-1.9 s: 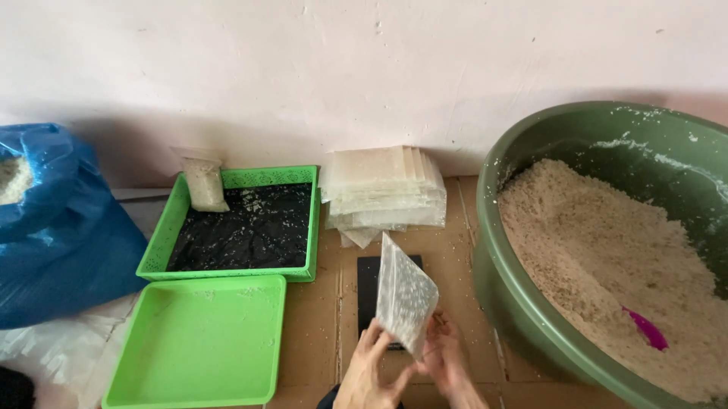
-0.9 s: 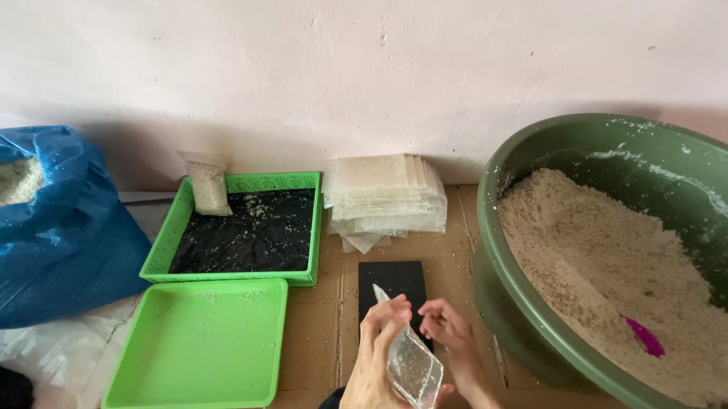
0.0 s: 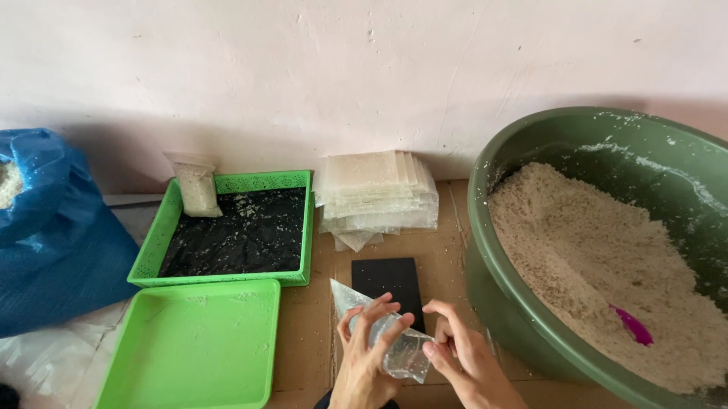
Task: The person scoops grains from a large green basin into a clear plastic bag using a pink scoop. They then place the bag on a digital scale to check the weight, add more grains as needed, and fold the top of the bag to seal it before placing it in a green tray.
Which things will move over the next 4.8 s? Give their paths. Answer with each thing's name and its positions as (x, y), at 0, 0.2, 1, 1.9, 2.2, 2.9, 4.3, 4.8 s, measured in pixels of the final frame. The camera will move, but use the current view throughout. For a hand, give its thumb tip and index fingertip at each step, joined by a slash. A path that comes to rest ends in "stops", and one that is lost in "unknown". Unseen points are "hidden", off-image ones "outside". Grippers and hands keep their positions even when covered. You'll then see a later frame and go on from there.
clear plastic bag: (387, 339) (382, 330) (609, 180) (610, 202) (609, 203) (614, 208) (613, 220) (599, 213)
pink scoop: (632, 325) (632, 325) (631, 318) (606, 283) (638, 267) (578, 282) (675, 216) (687, 185)
left hand: (411, 356)/(410, 316) (415, 350)/(393, 295) (638, 231)/(658, 137) (634, 244)/(628, 163) (635, 245)/(625, 162) (620, 248)/(637, 174) (629, 258)/(618, 184) (588, 249)/(602, 175)
right hand: (425, 344)/(419, 314) (438, 334)/(435, 327) (617, 295)/(613, 293) (623, 291)/(624, 289) (669, 269)/(681, 279) (584, 284)/(607, 291) (717, 212)/(727, 221) outside

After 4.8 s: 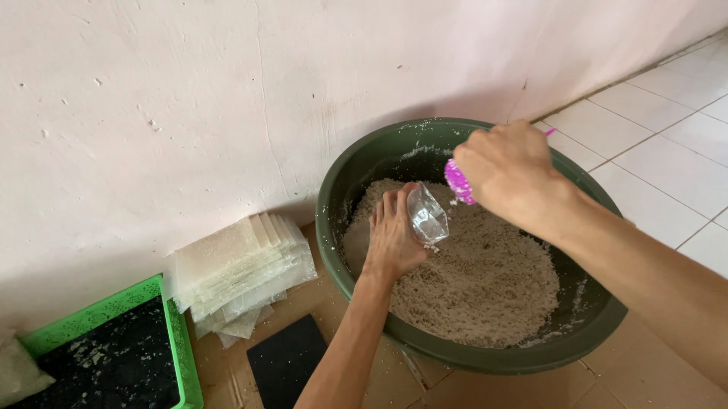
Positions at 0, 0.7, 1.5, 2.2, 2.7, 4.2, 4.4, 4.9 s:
clear plastic bag: (424, 217) (426, 208) (420, 209) (435, 222) (437, 226) (422, 205) (422, 207) (428, 214)
pink scoop: (461, 181) (440, 254) (485, 261) (498, 188) (473, 184) (444, 256) (464, 273) (503, 240)
left hand: (430, 250)/(413, 186) (435, 235)/(417, 176) (450, 231)/(402, 170) (463, 257)/(424, 190) (458, 254)/(425, 192) (434, 230)/(403, 179) (435, 232)/(403, 180) (444, 240)/(409, 193)
right hand: (493, 181)/(497, 187) (465, 255)/(464, 248) (503, 262)/(516, 271) (525, 180)/(550, 194) (501, 170)/(518, 158) (467, 259)/(467, 254) (479, 266)/(490, 265) (532, 234)/(548, 245)

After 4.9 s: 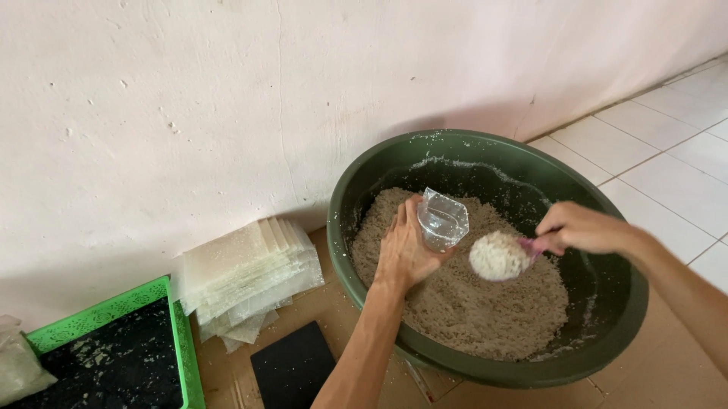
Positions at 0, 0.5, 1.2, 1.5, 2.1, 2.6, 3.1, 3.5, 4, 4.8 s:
clear plastic bag: (440, 224) (442, 229) (442, 225) (441, 220) (443, 222) (444, 227) (445, 228) (445, 227) (433, 215) (415, 203)
pink scoop: (513, 252) (487, 195) (463, 192) (491, 262) (502, 313) (517, 247) (492, 196) (467, 205) (468, 202) hidden
left hand: (456, 250)/(422, 203) (459, 256)/(424, 203) (452, 254)/(427, 205) (451, 244)/(427, 202) (450, 246)/(426, 201) (464, 255)/(427, 205) (453, 258)/(431, 207) (450, 256)/(429, 207) (439, 240)/(413, 201) (425, 220)/(389, 188)
right hand: (543, 247)/(558, 259) (510, 184)/(541, 193) (481, 186)/(504, 192) (499, 248)/(509, 252) (518, 308)/(532, 307) (550, 242)/(570, 256) (524, 182)/(540, 196) (483, 181)/(488, 185) (475, 195)/(486, 194) (426, 216)/(432, 217)

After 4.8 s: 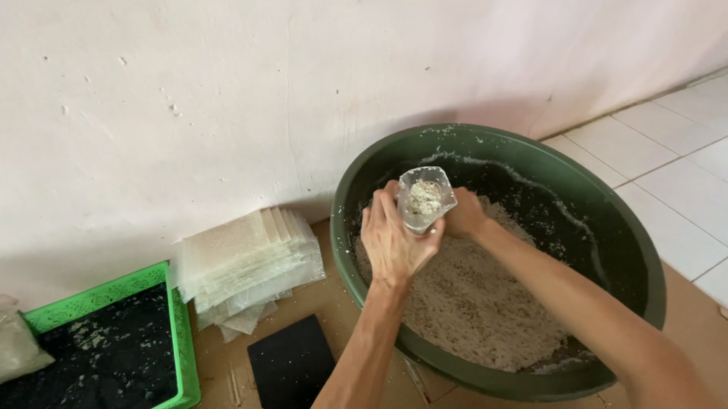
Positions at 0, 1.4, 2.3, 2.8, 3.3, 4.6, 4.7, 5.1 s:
clear plastic bag: (424, 202) (448, 229) (454, 242) (453, 242) (452, 242) (441, 220) (440, 218) (434, 224)
pink scoop: hidden (506, 313) (515, 213) (480, 221) (474, 235) (470, 294) (473, 286) (473, 286)
left hand: (434, 221)/(398, 185) (456, 258)/(433, 213) (461, 269)/(444, 215) (464, 269)/(443, 219) (464, 267)/(445, 214) (451, 241)/(427, 198) stops
right hand: (433, 214)/(439, 216) (515, 314)/(535, 313) (543, 210)/(567, 223) (494, 206)/(507, 208) (473, 201)/(484, 207) (476, 289)/(479, 285) (474, 275)/(471, 271) (430, 288)/(417, 255)

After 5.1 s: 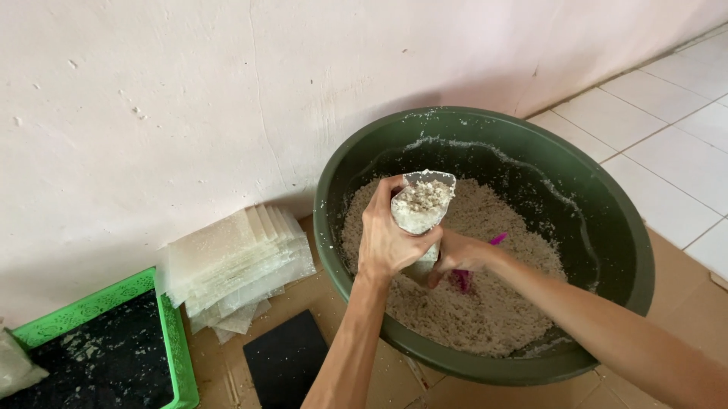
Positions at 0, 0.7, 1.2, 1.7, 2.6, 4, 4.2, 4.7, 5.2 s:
clear plastic bag: (420, 212) (424, 211) (430, 192) (430, 227) (423, 225) (450, 194) (448, 188) (420, 224) (417, 222)
left hand: (434, 226)/(406, 184) (446, 227)/(406, 171) (440, 210)/(411, 179) (426, 253)/(410, 217) (408, 269)/(400, 218) (457, 245)/(429, 187) (456, 238)/(422, 188) (408, 256)/(401, 220) (397, 244)/(390, 226)
right hand: (420, 277)/(407, 244) (430, 263)/(414, 242) (417, 244)/(417, 194) (432, 266)/(423, 208) (420, 259)/(417, 203) (445, 233)/(451, 168) (439, 219)/(458, 169) (430, 256)/(427, 213) (417, 254)/(418, 211)

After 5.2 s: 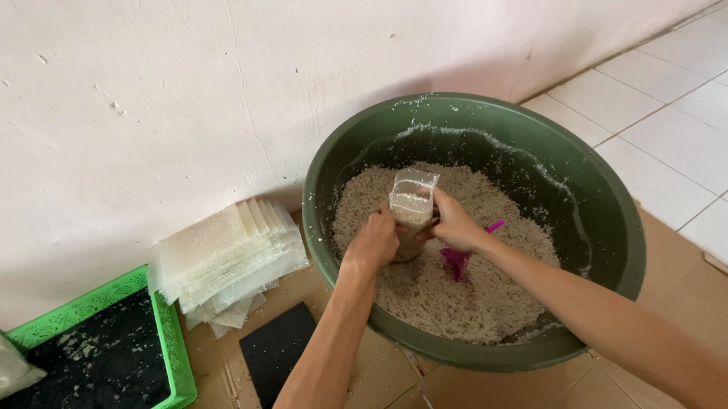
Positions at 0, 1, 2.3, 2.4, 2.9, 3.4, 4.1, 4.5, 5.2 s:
clear plastic bag: (412, 209) (456, 161) (438, 166) (439, 165) (434, 173) (440, 175) (442, 177) stops
left hand: (391, 232)/(384, 214) (452, 226)/(426, 176) (447, 225)/(415, 173) (450, 225)/(417, 173) (422, 219)/(408, 168) (412, 215)/(404, 167) (413, 217)/(406, 166) (402, 217)/(410, 167) (381, 216)/(402, 171)
right hand: (412, 242)/(412, 198) (441, 178)/(473, 132) (439, 193)/(457, 148) (438, 194)/(458, 146) (457, 196)/(446, 148) (489, 163)/(474, 168) (480, 173)/(488, 184) (513, 146)/(493, 141) (492, 155)/(485, 149)

